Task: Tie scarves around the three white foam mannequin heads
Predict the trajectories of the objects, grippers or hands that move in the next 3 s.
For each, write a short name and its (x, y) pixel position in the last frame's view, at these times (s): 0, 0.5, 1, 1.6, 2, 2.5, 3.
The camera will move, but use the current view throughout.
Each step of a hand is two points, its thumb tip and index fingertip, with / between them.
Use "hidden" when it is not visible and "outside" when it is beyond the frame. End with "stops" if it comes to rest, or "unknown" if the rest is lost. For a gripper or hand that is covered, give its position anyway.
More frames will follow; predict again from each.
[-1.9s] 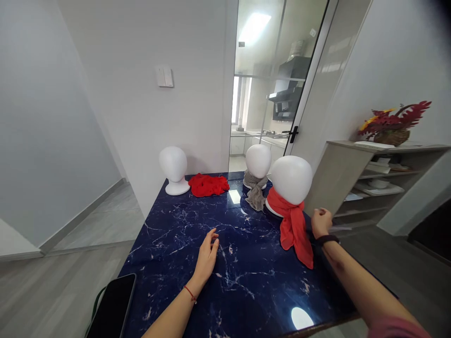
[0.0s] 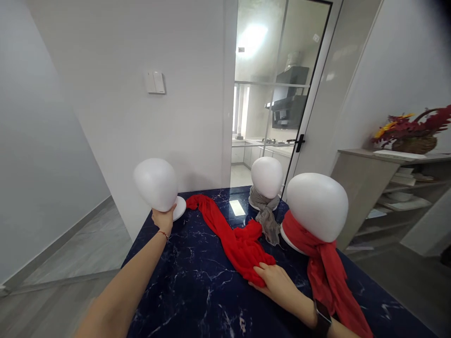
white foam mannequin head: (158, 189) (205, 244) (193, 270) (188, 269) (187, 272) (186, 276) (186, 276)
bright red scarf: (240, 244) (254, 262) (251, 293) (273, 296) outside hidden hidden
left hand: (176, 205)/(159, 205) (216, 277)/(191, 259) (212, 304)/(183, 286) (207, 301)/(178, 286) unknown
right hand: (252, 282)/(258, 280) (253, 284)/(258, 277) (265, 256)/(260, 239) (299, 238)/(292, 238) outside/(387, 307) unknown

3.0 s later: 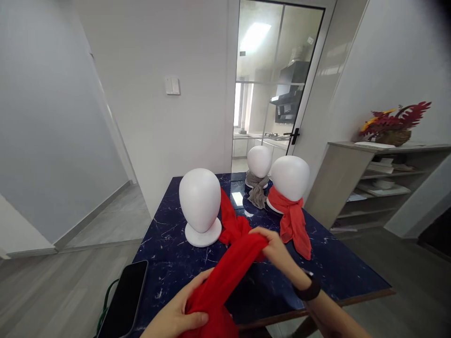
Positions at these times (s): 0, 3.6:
bright red scarf: (233, 262) (215, 262)
left hand: (207, 313)/(217, 269) (204, 240)/(205, 238)
right hand: (256, 246)/(246, 240) (220, 336)/(221, 317)

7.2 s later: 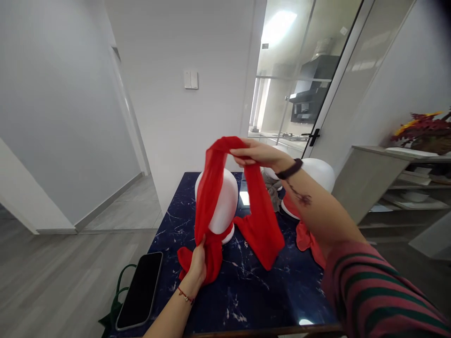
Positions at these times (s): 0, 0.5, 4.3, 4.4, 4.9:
bright red scarf: (213, 183) (219, 240) (248, 266) (251, 258) (207, 233)
right hand: (232, 153)/(231, 157) (228, 172)/(231, 173) (342, 281)/(305, 263) (342, 281)/(305, 263) (205, 154)/(202, 154)

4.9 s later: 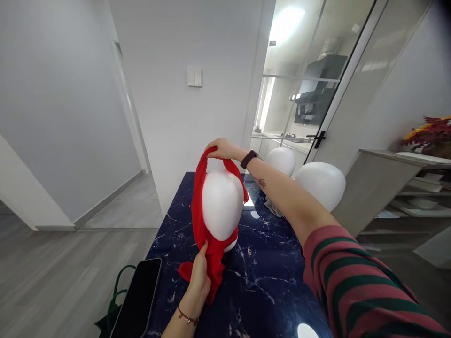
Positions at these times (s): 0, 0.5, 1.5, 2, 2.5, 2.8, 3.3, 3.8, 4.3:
bright red scarf: (209, 240) (213, 249) (218, 253) (220, 272) (221, 266) (221, 267) (225, 272) (224, 276) (219, 267)
left hand: (211, 241)/(215, 241) (216, 257)/(210, 250) (211, 268)/(215, 263) (208, 279)/(219, 267) (222, 299)/(227, 291) (208, 280)/(210, 276) unknown
right hand: (208, 156)/(205, 155) (253, 186)/(255, 190) (236, 281)/(235, 272) (238, 286)/(236, 268) (230, 281)/(218, 281) (223, 280)/(218, 285) (235, 284)/(228, 284) (235, 310)/(229, 283) (234, 266)/(228, 268)

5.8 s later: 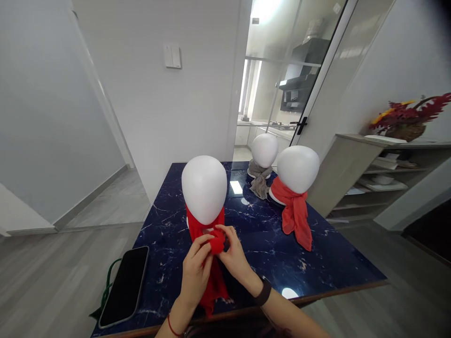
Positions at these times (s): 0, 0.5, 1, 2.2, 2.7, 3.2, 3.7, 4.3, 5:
white foam mannequin head: (204, 193) (204, 193) (204, 193) (204, 193) (207, 191) (266, 195) (407, 221) (356, 211) (335, 202)
bright red scarf: (211, 243) (208, 238) (199, 235) (209, 249) (212, 244) (245, 250) (359, 281) (351, 262) (340, 253)
left hand: (211, 250)/(218, 244) (197, 253)/(197, 250) (182, 255)/(187, 249) (187, 233)/(186, 218) (197, 229)/(197, 216) (237, 243)/(219, 220) (280, 297)/(278, 264) (233, 269)/(235, 251) (233, 270)/(236, 258)
right hand: (217, 243)/(218, 229) (226, 215)/(225, 219) (237, 201)/(236, 203) (229, 218)/(226, 214) (226, 213)/(224, 212) (264, 227)/(262, 219) (375, 259)/(369, 251) (360, 244)/(359, 241) (346, 235)/(341, 234)

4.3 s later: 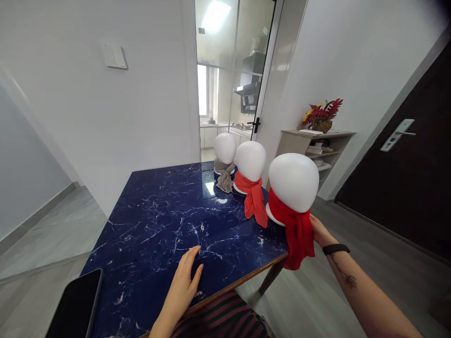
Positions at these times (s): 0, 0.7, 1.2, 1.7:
white foam mannequin head: (292, 189) (279, 185) (286, 187) (286, 187)
right hand: (297, 214)/(298, 212) (288, 209)/(286, 209) (295, 214)/(294, 216) (319, 216)/(318, 213)

